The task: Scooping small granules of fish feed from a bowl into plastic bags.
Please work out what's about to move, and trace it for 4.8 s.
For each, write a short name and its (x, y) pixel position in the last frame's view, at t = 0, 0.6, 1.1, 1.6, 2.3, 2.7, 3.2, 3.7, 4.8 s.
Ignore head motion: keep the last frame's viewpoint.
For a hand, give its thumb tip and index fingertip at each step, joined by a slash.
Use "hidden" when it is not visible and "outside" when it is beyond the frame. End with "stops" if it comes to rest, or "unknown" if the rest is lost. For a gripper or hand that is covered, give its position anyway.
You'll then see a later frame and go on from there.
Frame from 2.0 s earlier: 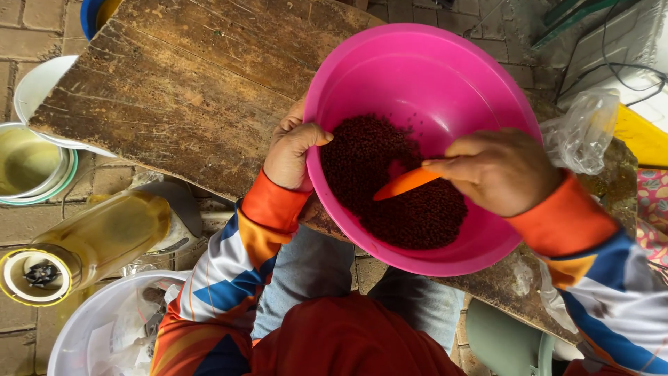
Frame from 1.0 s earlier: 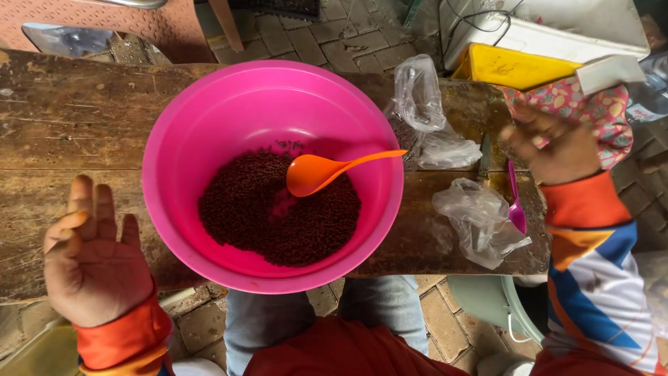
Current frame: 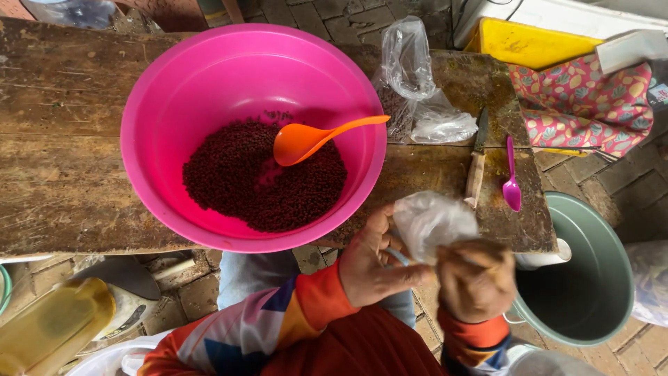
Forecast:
pink plastic bowl: (254, 138) (254, 138) (254, 138) (254, 138) (254, 138) (271, 140) (262, 146) (272, 149) (270, 150)
orange plastic scoop: (313, 140) (313, 140) (313, 140) (313, 140) (283, 158) (304, 135) (334, 130) (334, 183) (321, 153)
clear plastic bag: (432, 225) (408, 265) (394, 238) (396, 251) (38, 75) (132, 54) (136, 66) (128, 74) (112, 64)
left hand: (429, 277)/(413, 207) (369, 238)/(390, 245) (374, 267)/(378, 250) (374, 283)/(372, 274) (71, 152)/(27, 100) (173, 133)/(153, 80) (172, 158)/(105, 71) (169, 167)/(91, 84) (118, 101)/(109, 70)
right hand: (444, 248)/(450, 250) (450, 265)/(445, 261) (406, 269)/(439, 238) (405, 281)/(416, 258) (332, 148)/(325, 126) (350, 140)/(335, 119) (377, 119)/(379, 111) (362, 193)/(352, 181) (373, 149)/(360, 142)

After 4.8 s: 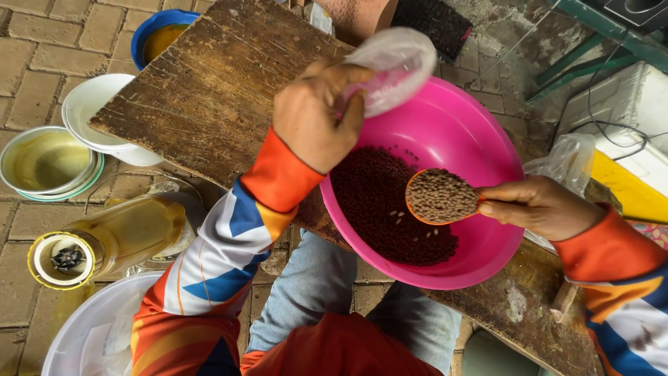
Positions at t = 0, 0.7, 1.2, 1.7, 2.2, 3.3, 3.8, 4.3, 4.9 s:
pink plastic bowl: (422, 180) (422, 180) (422, 180) (422, 180) (419, 176) (459, 181) (430, 177) (421, 181) (421, 181)
orange plastic scoop: (449, 197) (490, 166) (468, 165) (462, 154) (484, 189) (388, 212) (396, 205) (462, 152) (453, 160)
clear plastic bag: (388, 71) (440, 175) (433, 174) (437, 171) (379, 86) (424, 98) (386, 106) (412, 141) (429, 165)
left hand: (357, 94)/(365, 69) (429, 195)/(438, 145) (441, 199)/(445, 141) (438, 190)/(448, 136) (370, 116)/(363, 56) (405, 120)/(412, 51) (375, 125)/(374, 70) (403, 154)/(410, 104) (433, 186)/(447, 137)
right hand: (488, 213)/(472, 200) (531, 186)/(519, 171) (508, 177)/(508, 173) (506, 185)/(524, 189) (521, 195)/(532, 204) (410, 231)/(406, 221) (432, 220)/(422, 207) (502, 178)/(490, 170) (484, 169)/(489, 167)

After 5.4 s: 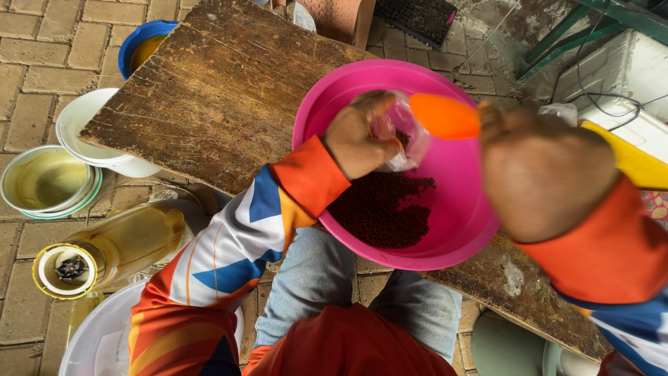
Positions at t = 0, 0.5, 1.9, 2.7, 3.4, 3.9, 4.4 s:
orange plastic scoop: (449, 117) (455, 166) (428, 130) (431, 190) stops
clear plastic bag: (401, 136) (374, 106) (386, 153) (403, 140) (418, 145) (518, 188) (620, 232)
left hand: (390, 148)/(391, 95) (362, 109)/(359, 63) (388, 146)/(390, 100) (397, 148)/(411, 100) (387, 129)/(389, 109) (383, 113)/(396, 105) (376, 108)/(388, 101)
right hand: (498, 131)/(510, 124) (486, 174)/(485, 166) (469, 145)/(460, 127) (432, 183)/(441, 147) (474, 125)/(464, 111) unknown

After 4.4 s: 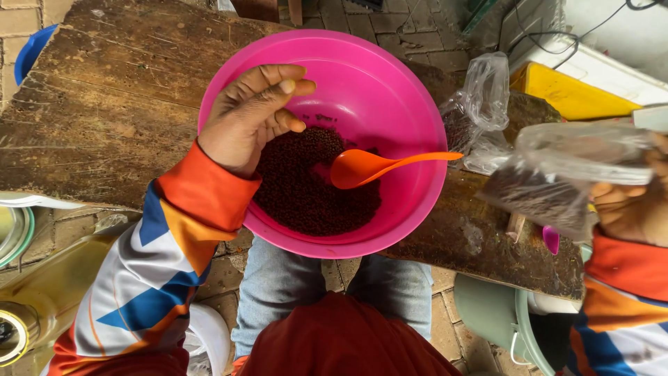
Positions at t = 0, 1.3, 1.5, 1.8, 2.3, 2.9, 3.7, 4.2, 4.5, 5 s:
pink plastic bowl: (323, 144) (305, 143) (311, 142) (304, 139) (304, 139) (304, 139) (304, 139) (304, 139) (304, 139) (308, 155)
orange plastic scoop: (376, 167) (376, 167) (376, 167) (376, 167) (376, 167) (376, 167) (376, 167) (376, 167) (342, 166) (360, 126)
clear plastic bag: (564, 172) (493, 152) stops
clear plastic bag: (487, 157) (524, 119) (528, 115) (643, 147) (494, 245) (467, 251) (449, 261) (234, 96) (227, 54) (243, 55)
left hand: (283, 87)/(299, 76) (212, 140)/(187, 100) (208, 137)/(180, 95) (244, 182)/(205, 133) (476, 295)/(483, 230) (428, 272)/(442, 244) (412, 277)/(440, 264) (178, 131)/(181, 82) (173, 35)/(187, 41) (181, 36)/(203, 50)

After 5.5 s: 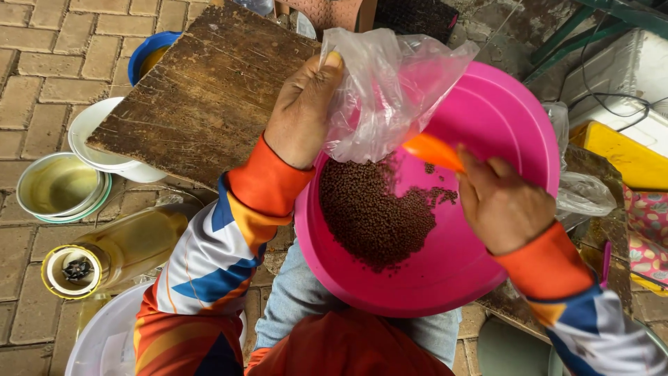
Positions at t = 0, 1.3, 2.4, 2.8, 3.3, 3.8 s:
pink plastic bowl: (427, 188) (425, 177) (397, 169) stops
orange plastic scoop: (436, 153) (466, 215) (408, 202) (448, 178) (429, 168) (414, 167)
clear plastic bag: (388, 92) (406, 116) (346, 104) (377, 138) (383, 179) (393, 181)
left hand: (334, 63)/(350, 86) (355, 83)/(364, 116) (312, 77)/(310, 72) (359, 110)/(367, 91) (378, 140)/(373, 150) (386, 147)/(397, 149)
right hand: (453, 184)/(454, 154) (497, 218)/(493, 208) (449, 217)/(436, 208) (496, 202)/(479, 187) (466, 183)/(460, 172) (455, 172)/(466, 175)

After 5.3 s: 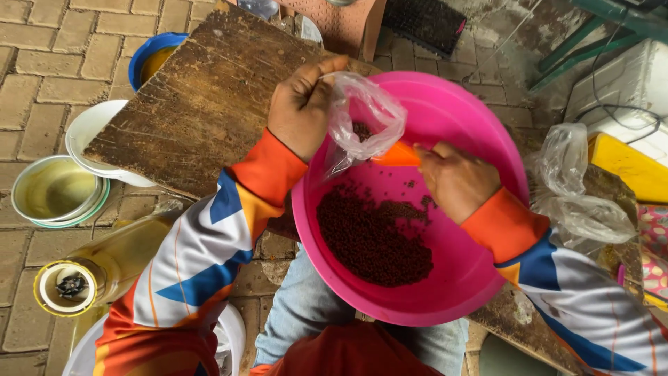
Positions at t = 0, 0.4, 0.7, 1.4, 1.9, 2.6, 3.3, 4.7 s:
pink plastic bowl: (410, 198) (434, 217) (444, 222) (441, 222) (428, 210) (402, 197) (402, 197) (409, 180)
orange plastic scoop: (400, 156) (432, 184) (386, 222) (488, 228) (380, 245) (426, 186) (378, 165) (386, 199)
clear plastic bag: (362, 120) (383, 136) (390, 143) (409, 154) (391, 141) (366, 161) (363, 181) (373, 107)
left hand: (328, 81)/(345, 64) (352, 83)/(371, 56) (363, 83)/(384, 55) (376, 97)/(397, 78) (366, 91)/(381, 68) (352, 143)/(350, 127) (371, 137)/(368, 143) (353, 76)/(351, 70)
right hand: (425, 169)/(421, 150) (459, 208)/(453, 183) (426, 236)/(410, 213) (518, 239)/(512, 226) (415, 261)/(404, 253) (481, 210)/(461, 192) (410, 172)/(419, 176) (414, 201)/(404, 182)

